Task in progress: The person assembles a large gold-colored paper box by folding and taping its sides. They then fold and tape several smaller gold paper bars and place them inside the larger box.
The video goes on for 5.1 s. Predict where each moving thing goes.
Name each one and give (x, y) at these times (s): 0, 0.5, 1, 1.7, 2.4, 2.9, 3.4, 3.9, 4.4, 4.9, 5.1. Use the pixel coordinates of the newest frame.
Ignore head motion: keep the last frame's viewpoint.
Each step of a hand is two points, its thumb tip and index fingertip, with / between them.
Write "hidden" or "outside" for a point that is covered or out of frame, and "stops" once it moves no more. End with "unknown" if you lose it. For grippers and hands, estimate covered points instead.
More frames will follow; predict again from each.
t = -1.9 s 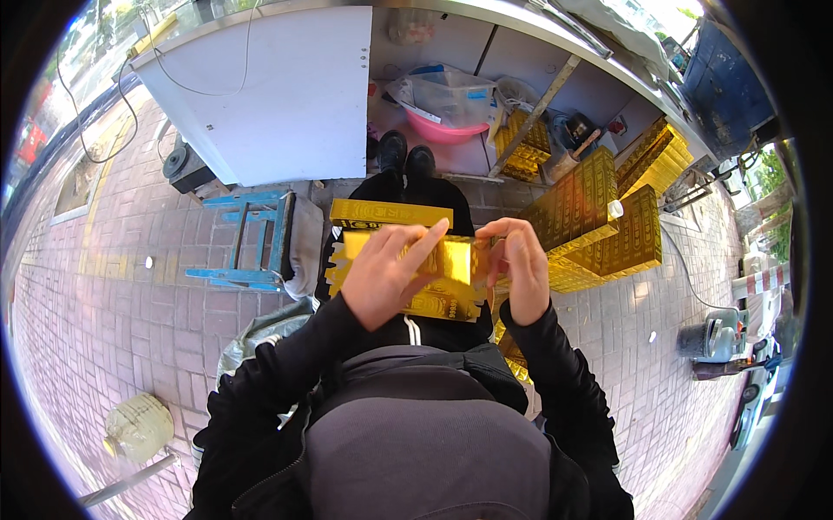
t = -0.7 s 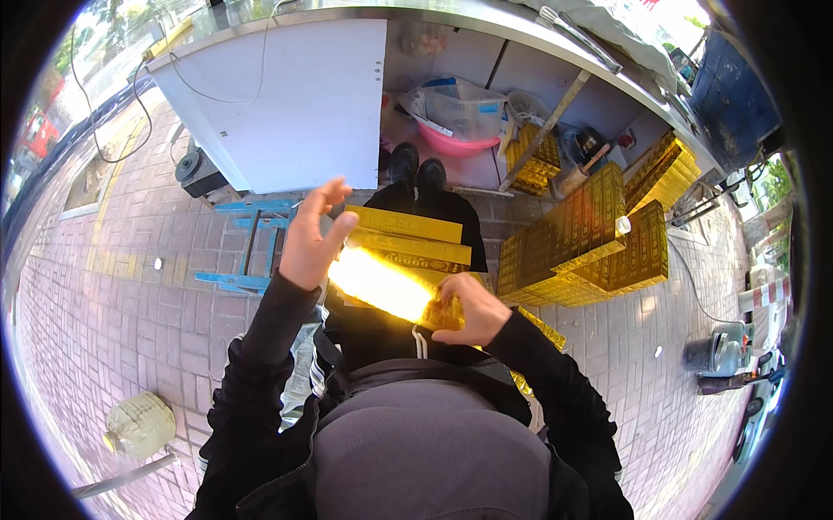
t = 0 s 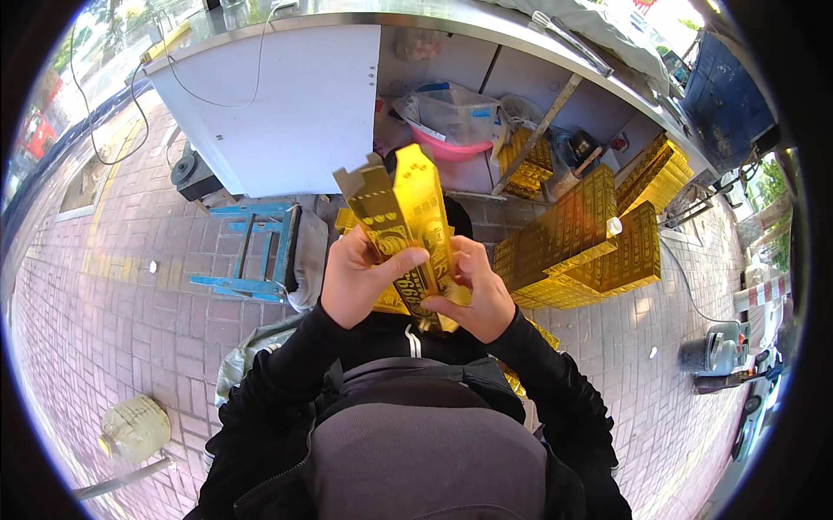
gold paper bar box: (406, 234) (405, 273) (407, 287) (415, 293) (430, 293) (431, 301) (436, 282) (382, 272) (424, 261) (403, 280) (409, 285)
left hand: (417, 253)/(411, 234) (420, 303)/(378, 211) (286, 206)/(227, 172) (436, 331)/(409, 273) (423, 322)/(418, 301) (434, 335)/(419, 296) (458, 386)/(503, 367) (443, 363)/(460, 357) (434, 297)/(411, 247) (406, 313)/(403, 255) (407, 324)/(408, 257)
right hand: (424, 302)/(445, 242) (432, 291)/(428, 272) (439, 308)/(427, 291) (450, 315)/(445, 299) (446, 312)/(438, 296) (435, 296)/(432, 279) (450, 270)/(428, 277) (413, 293)/(398, 304) (460, 240)/(412, 247) (443, 295)/(433, 279) (443, 310)/(433, 292)

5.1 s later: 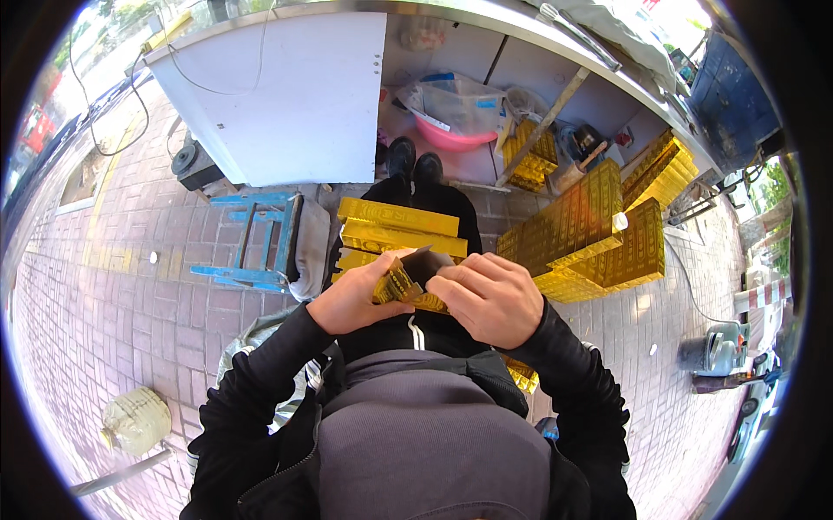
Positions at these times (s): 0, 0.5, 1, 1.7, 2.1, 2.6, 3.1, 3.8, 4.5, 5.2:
gold paper bar box: (414, 277) (416, 278) (411, 279) (426, 278) (427, 282) (419, 287) (419, 242) (396, 223) (406, 243) (406, 243)
gold paper bar box: hidden hidden hidden hidden hidden hidden hidden (391, 283) (393, 307) (393, 255)
left hand: (411, 316)/(413, 248) (408, 317)/(420, 284) (404, 315)/(424, 288) (416, 316)/(423, 281) (418, 315)/(418, 293) (425, 322)/(403, 283) (417, 283)/(408, 225) (404, 252)/(414, 202) (400, 229)/(379, 173) (305, 203)/(295, 159)
right hand: (449, 303)/(439, 284) (438, 312)/(430, 295) (443, 306)/(442, 290) (443, 303)/(424, 284) (431, 276)/(420, 260) (424, 283)/(424, 267) (460, 275)/(468, 264) (430, 313)/(430, 263) (429, 329)/(421, 291) (462, 320)/(462, 286)

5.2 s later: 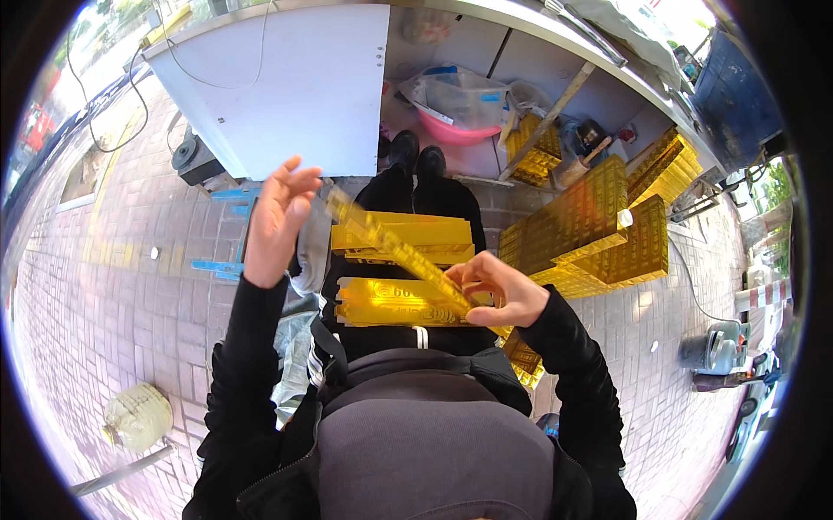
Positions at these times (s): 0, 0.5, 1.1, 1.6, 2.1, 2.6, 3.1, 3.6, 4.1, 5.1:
gold paper bar box: (397, 250) (418, 210) (477, 273) (501, 294) (516, 309) (506, 320) (534, 357) (541, 262) (514, 291) (531, 307)
left hand: (307, 197)/(297, 152) (437, 251)/(431, 204) (479, 311)/(454, 239) (491, 328)/(505, 294) (504, 337)/(507, 323) (506, 355)/(510, 297) (524, 416)/(570, 389) (530, 329)/(535, 243) (503, 322)/(520, 286) (510, 336)/(526, 316)
right hand: (467, 317)/(467, 282) (453, 304)/(472, 258) (498, 289)/(504, 262) (518, 325)/(525, 312) (534, 314)/(533, 286) (526, 314)/(522, 302) (523, 293)/(511, 296) (529, 289)/(548, 242) (488, 318)/(535, 274) (557, 303)/(556, 282)

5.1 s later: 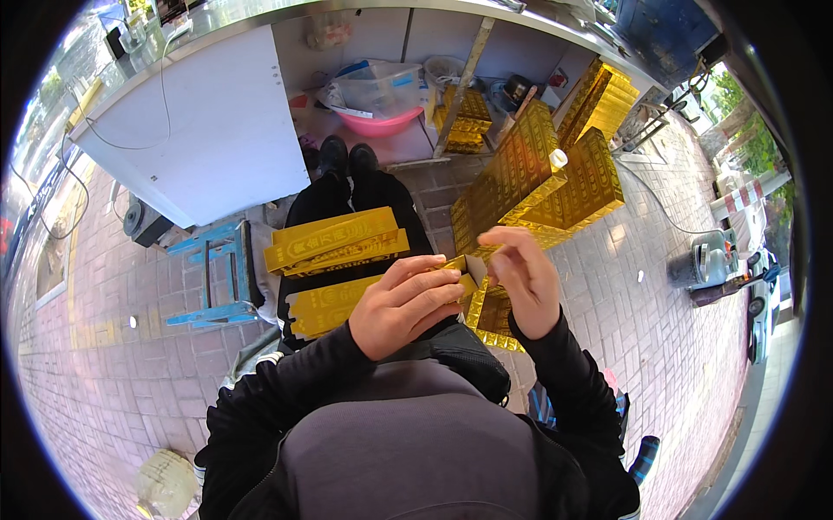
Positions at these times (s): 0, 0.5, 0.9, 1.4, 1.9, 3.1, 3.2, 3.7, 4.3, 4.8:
gold paper bar box: (462, 277) (449, 288) (383, 251) (280, 264) (347, 282) (348, 305) (347, 305) (345, 304) (292, 301) (292, 301)
stack of flat gold box blanks: (325, 307) (325, 307) (404, 298) (351, 307) (455, 277) (591, 445) (592, 443) (628, 439) (471, 183) (424, 215)
left hand: (452, 311)/(459, 287) (456, 320)/(442, 275) (404, 271)/(381, 196) (301, 242)/(279, 199) (345, 313)/(340, 263) (385, 324)/(389, 287) (385, 324)/(388, 287) (381, 314)/(380, 279) (457, 261)/(429, 193) (439, 252)/(428, 200)
right hand: (489, 265)/(481, 244) (459, 277)/(457, 257) (430, 289)/(432, 273) (399, 319)/(374, 274) (505, 324)/(503, 261) (583, 449)/(595, 449) (584, 448)/(596, 449) (622, 427)/(631, 427) (473, 286)/(464, 213) (439, 302)/(432, 236)

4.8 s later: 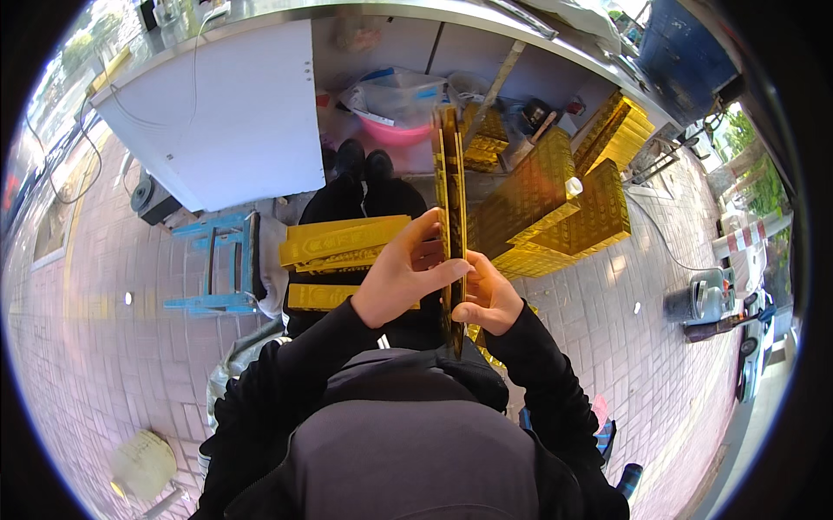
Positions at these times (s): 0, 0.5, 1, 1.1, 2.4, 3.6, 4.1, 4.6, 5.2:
stack of flat gold box blanks: (450, 227) (471, 247) (435, 240) (393, 232) (413, 259) hidden (423, 326) stops
gold paper bar box: hidden hidden hidden hidden (418, 254) (485, 211) (465, 228) (468, 245) (426, 256)
left hand: (459, 265)/(451, 214) (476, 286)/(469, 234) (418, 257)/(435, 238) (410, 254)/(425, 220) (378, 294)/(390, 284) (441, 314)/(410, 221) (434, 304)/(434, 270) (435, 326)/(441, 290) (441, 291)/(413, 236)
right hand: (454, 313)/(449, 249) (497, 313)/(476, 267) (493, 292)/(473, 279) (540, 283)/(526, 278) (423, 270)/(413, 229) (480, 225)/(470, 163) (475, 245)/(461, 192) (530, 202)/(509, 238) (455, 263)/(454, 232)

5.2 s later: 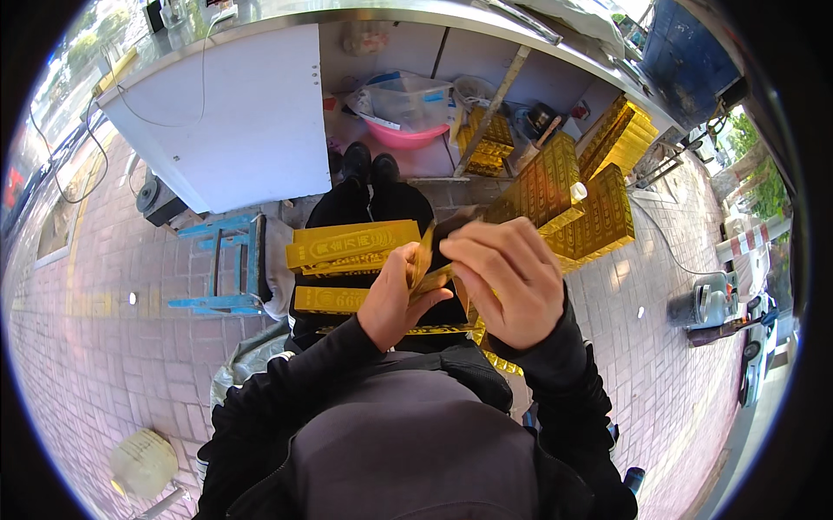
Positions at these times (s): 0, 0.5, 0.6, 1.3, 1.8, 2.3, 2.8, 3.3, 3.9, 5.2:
stack of flat gold box blanks: (429, 329) (429, 329) (429, 329) (429, 329) (429, 329) (429, 329) (429, 329) (429, 329) (429, 329) (399, 330)
gold paper bar box: (433, 260) (436, 266) (436, 264) (436, 278) (442, 288) (496, 282) (481, 215) (438, 261) (451, 272) (421, 259)
left hand: (448, 295)/(421, 240) (433, 307)/(440, 262) (433, 308)/(437, 264) (441, 311)/(432, 283) (447, 329)/(435, 264) (482, 415)/(523, 401) (460, 290)/(426, 182) (426, 296)/(434, 256) (443, 303)/(443, 282) (445, 291)/(439, 211)
right hand: (462, 267)/(462, 237) (463, 291)/(460, 273) (461, 291)/(458, 273) (453, 266)/(439, 245) (477, 253)/(461, 248) (521, 220)/(467, 229) (475, 247)/(475, 199) (445, 288)/(470, 241) (472, 281)/(471, 264) (448, 334)/(434, 325)

